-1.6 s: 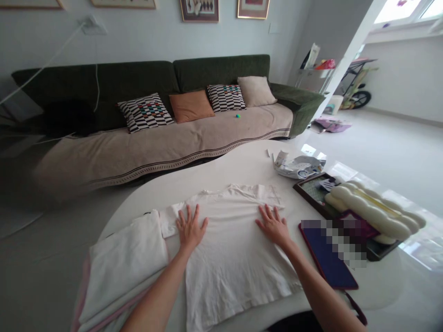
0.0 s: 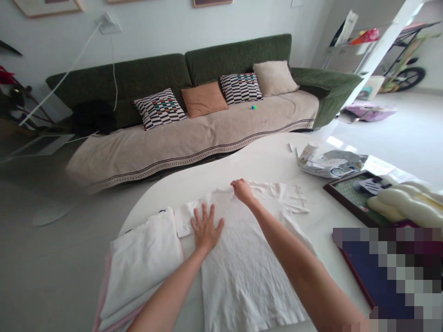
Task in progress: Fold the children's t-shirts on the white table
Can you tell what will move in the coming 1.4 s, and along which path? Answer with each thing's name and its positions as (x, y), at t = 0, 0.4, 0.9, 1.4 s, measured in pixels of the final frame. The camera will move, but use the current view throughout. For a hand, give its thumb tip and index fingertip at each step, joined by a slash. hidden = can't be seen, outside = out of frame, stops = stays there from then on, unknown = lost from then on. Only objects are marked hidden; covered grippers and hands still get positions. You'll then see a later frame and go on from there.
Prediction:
right hand: (236, 187)/(232, 187) (233, 191)/(231, 191) (233, 188)/(229, 188) (232, 212)/(230, 199)

